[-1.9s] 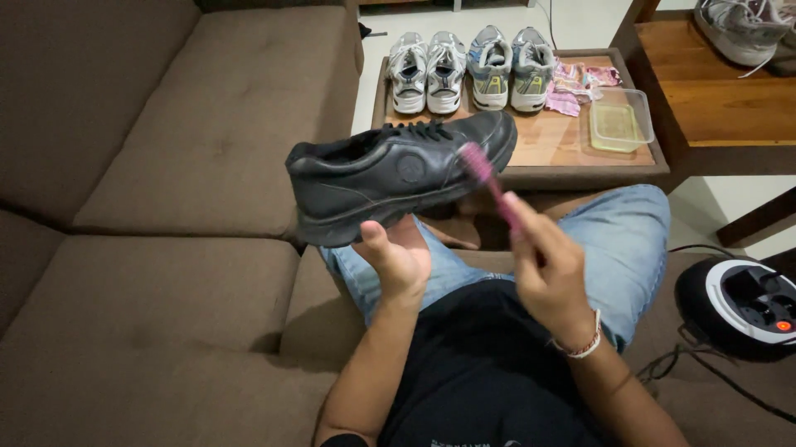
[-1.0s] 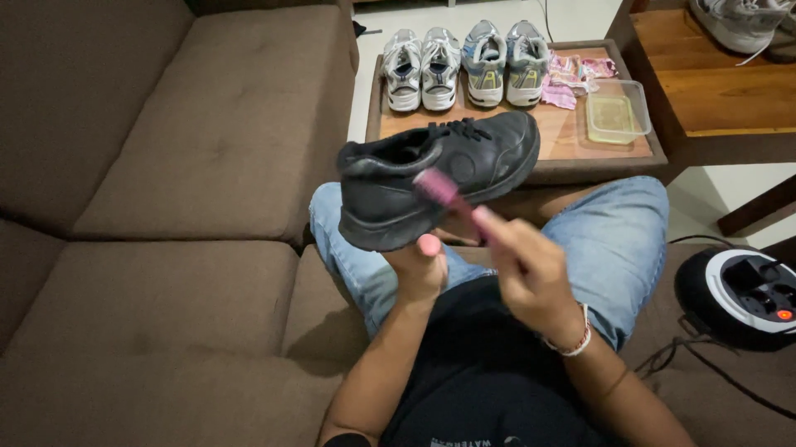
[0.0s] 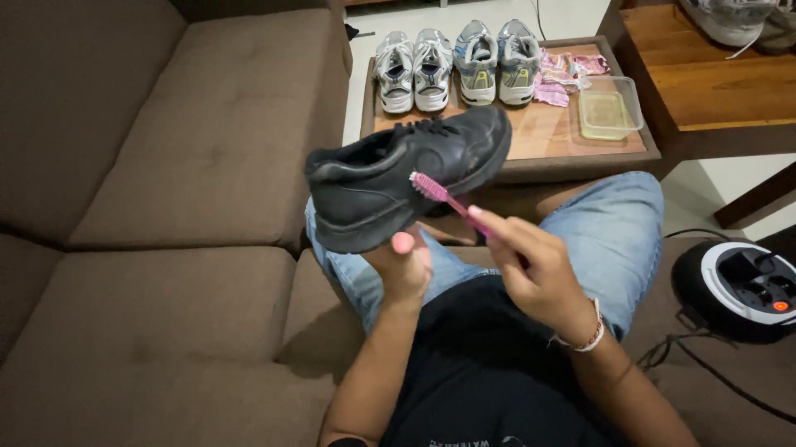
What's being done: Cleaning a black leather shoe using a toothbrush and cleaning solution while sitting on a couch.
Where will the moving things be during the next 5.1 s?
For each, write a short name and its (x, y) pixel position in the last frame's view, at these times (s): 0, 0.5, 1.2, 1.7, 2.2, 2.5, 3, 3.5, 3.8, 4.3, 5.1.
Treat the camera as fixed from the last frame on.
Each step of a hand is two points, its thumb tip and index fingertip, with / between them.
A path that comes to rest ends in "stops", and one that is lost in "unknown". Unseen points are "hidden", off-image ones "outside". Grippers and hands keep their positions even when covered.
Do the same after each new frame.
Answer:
black leather shoe: (408, 176) (384, 172) (439, 200) (449, 208) (464, 180) (486, 145) (560, 158) (517, 159) (465, 141) (472, 145) (491, 151)
pink toothbrush: (460, 207) (490, 187) (624, 132) (619, 113) (629, 95) (595, 119) (702, 83) (684, 100) (540, 153) (522, 164) (518, 172)
left hand: (409, 239)/(353, 182) (352, 232)/(343, 186) (377, 199)/(402, 177) (400, 200)/(410, 179) (402, 180)/(418, 168) (417, 169)/(437, 153) (446, 218)/(460, 180) (470, 210)/(468, 164) (407, 195)/(417, 162) (407, 202)/(434, 171) (432, 229)/(424, 154)
right hand: (490, 234)/(468, 209) (510, 213)/(492, 190) (627, 152)/(628, 130) (617, 127)/(615, 116) (620, 124)/(627, 104) (569, 147)/(579, 137) (696, 142)/(630, 114) (665, 146)/(699, 100) (567, 188)/(545, 161) (554, 196)/(531, 171) (554, 203)/(523, 174)

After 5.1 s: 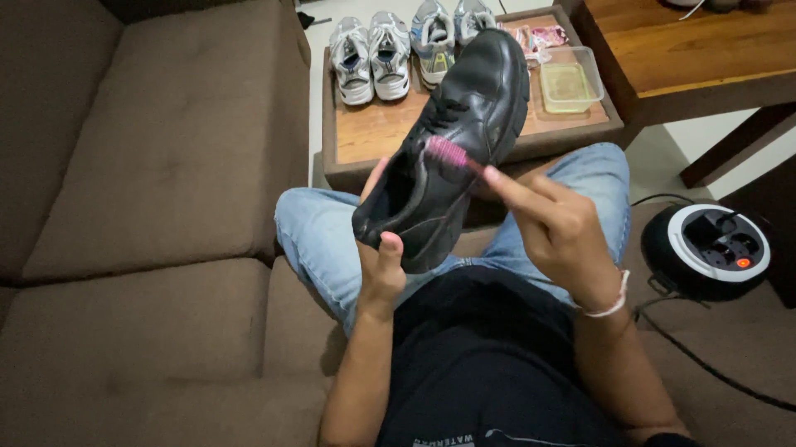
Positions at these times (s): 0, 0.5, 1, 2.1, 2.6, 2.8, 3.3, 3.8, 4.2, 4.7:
black leather shoe: (445, 149) (429, 143) (429, 147) (437, 158) (439, 159) (439, 160) (434, 151) (435, 153) (427, 150) (413, 148)
pink toothbrush: (476, 168) (501, 157) (479, 190) (522, 173) (520, 191) (505, 202) (479, 203) (476, 181) (454, 237) (450, 235)
left hand: (390, 238)/(379, 156) (354, 238)/(366, 154) (344, 223)/(365, 168) (358, 260)/(370, 152) (359, 254)/(375, 154) (366, 256)/(375, 158) (368, 250)/(365, 160) (373, 249)/(365, 160) (357, 239)/(359, 158) (338, 225)/(350, 173)
right hand: (515, 196)/(480, 170) (541, 183)/(509, 159) (522, 206)/(485, 192) (560, 191)/(531, 175) (562, 197)/(530, 187) (547, 207)/(514, 195) (520, 217)/(483, 203) (513, 204)/(481, 184) (504, 232)/(466, 230) (502, 239)/(460, 233)

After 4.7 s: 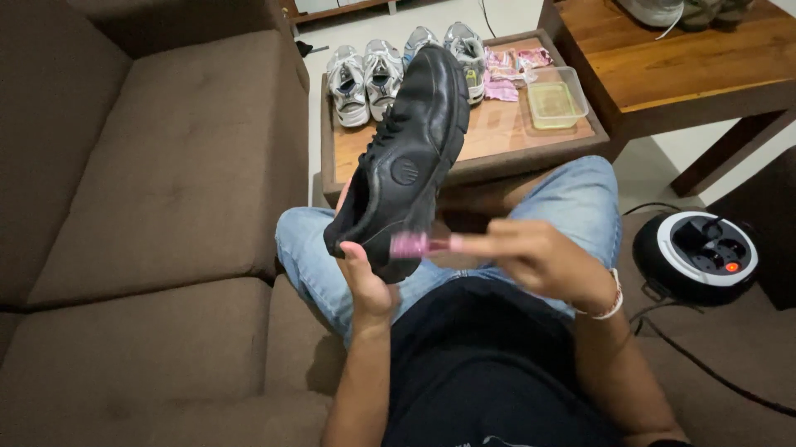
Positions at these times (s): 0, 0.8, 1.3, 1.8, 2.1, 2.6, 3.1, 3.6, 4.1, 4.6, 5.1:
black leather shoe: (405, 164) (412, 165) (434, 172) (450, 185) (450, 187) (443, 181) (454, 179) (473, 182) (481, 185) (469, 178) (461, 171)
pink toothbrush: (443, 245) (455, 253) (513, 190) (534, 189) (525, 206) (525, 200) (565, 147) (567, 134) (556, 137) (542, 134) (534, 135)
left hand: (336, 238)/(347, 190) (338, 237)/(351, 186) (348, 253)/(367, 175) (367, 274)/(371, 182) (386, 289)/(375, 190) (400, 310)/(363, 211) (427, 293)/(388, 228) (444, 286)/(420, 231) (451, 283)/(434, 230) (433, 271)/(417, 220) (428, 264)/(409, 213)
right hand: (493, 247)/(452, 243) (500, 245)/(465, 247) (542, 201)/(519, 189) (560, 199)/(539, 190) (557, 212)/(534, 199) (560, 207)/(534, 194) (591, 176)/(578, 154) (595, 162)/(579, 138) (584, 165)/(567, 138) (575, 164)/(558, 138) (571, 165)/(549, 141)

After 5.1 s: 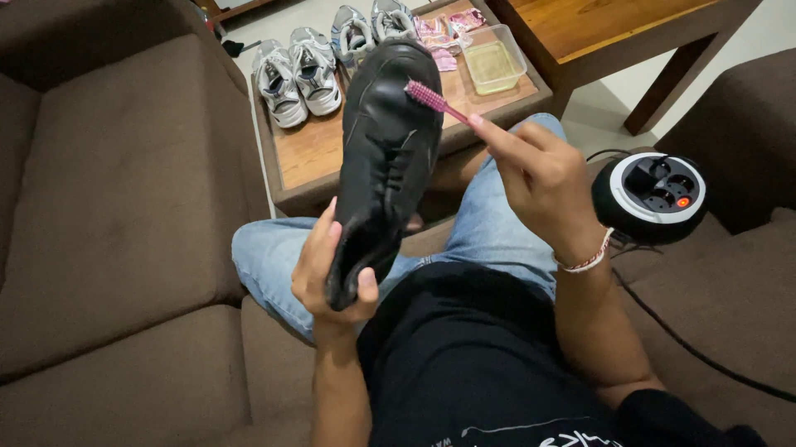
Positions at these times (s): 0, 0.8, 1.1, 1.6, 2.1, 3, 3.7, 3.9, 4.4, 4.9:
black leather shoe: (386, 168) (325, 160) (347, 160) (356, 163) (362, 149) (359, 167) (338, 174) (336, 174) (342, 173) (332, 172)
pink toothbrush: (456, 114) (515, 75) (506, 65) (502, 67) (408, 123) (437, 125) (424, 163) (426, 149) (411, 189) (402, 214)
left hand: (371, 273)/(340, 223) (319, 247)/(278, 212) (336, 228)/(305, 198) (342, 213)/(316, 190) (347, 219)/(317, 183) (326, 279)/(294, 224) (290, 285)/(277, 217) (287, 292)/(277, 217) (293, 291)/(281, 218) (280, 294)/(275, 217)
right hand: (501, 139)/(471, 119) (520, 93)/(513, 57) (515, 80)/(501, 61) (513, 81)/(503, 68) (452, 133)/(422, 122) (482, 147)/(454, 124) (467, 183)/(437, 166) (473, 165)/(442, 146) (461, 199)/(425, 185) (453, 215)/(417, 212)

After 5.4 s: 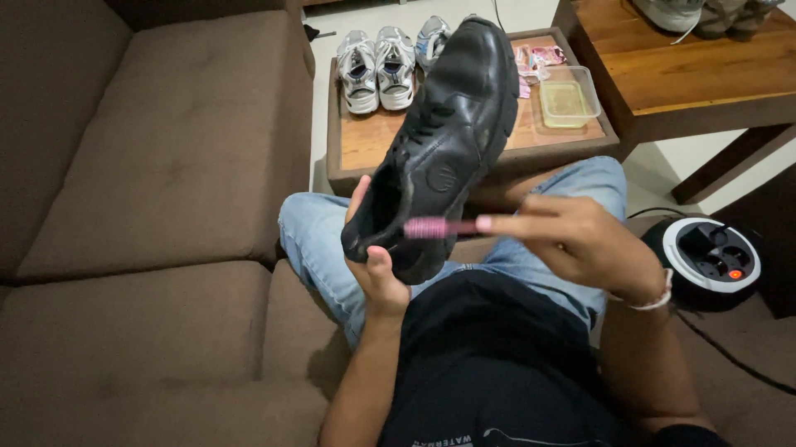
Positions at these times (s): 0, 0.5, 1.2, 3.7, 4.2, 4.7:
black leather shoe: (438, 149) (436, 152) (407, 145) hidden hidden hidden
pink toothbrush: (464, 226) (470, 227) (479, 154) (501, 138) (584, 93) (584, 89)
left hand: (372, 247)/(366, 184) (370, 247)/(364, 182) (352, 222)/(344, 173) unknown
right hand: (516, 232)/(481, 224) (519, 234)/(484, 223) (527, 178)/(499, 190) (507, 151)/(514, 148) (593, 124)/(591, 98) (588, 119)/(585, 97)

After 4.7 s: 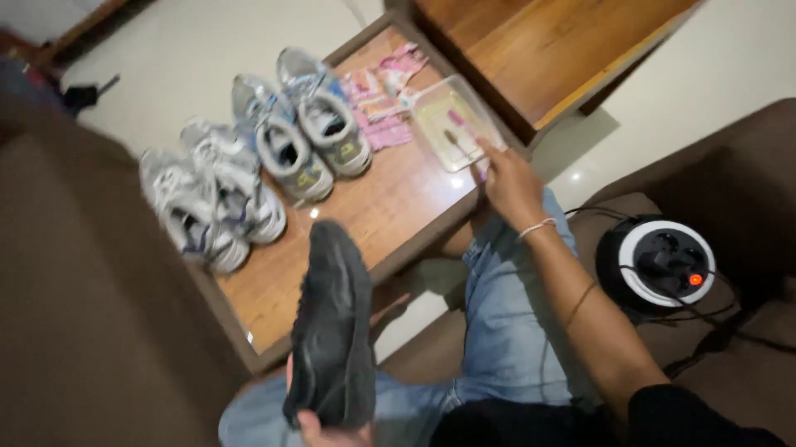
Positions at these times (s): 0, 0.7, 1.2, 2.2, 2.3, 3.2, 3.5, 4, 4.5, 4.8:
black leather shoe: hidden (367, 342) outside outside outside outside outside outside outside outside
pink toothbrush: (473, 134) (451, 316) outside outside outside outside outside outside outside outside
right hand: (494, 171)/(479, 143) (502, 310)/(469, 309) (542, 423)/outside outside outside outside outside outside outside outside

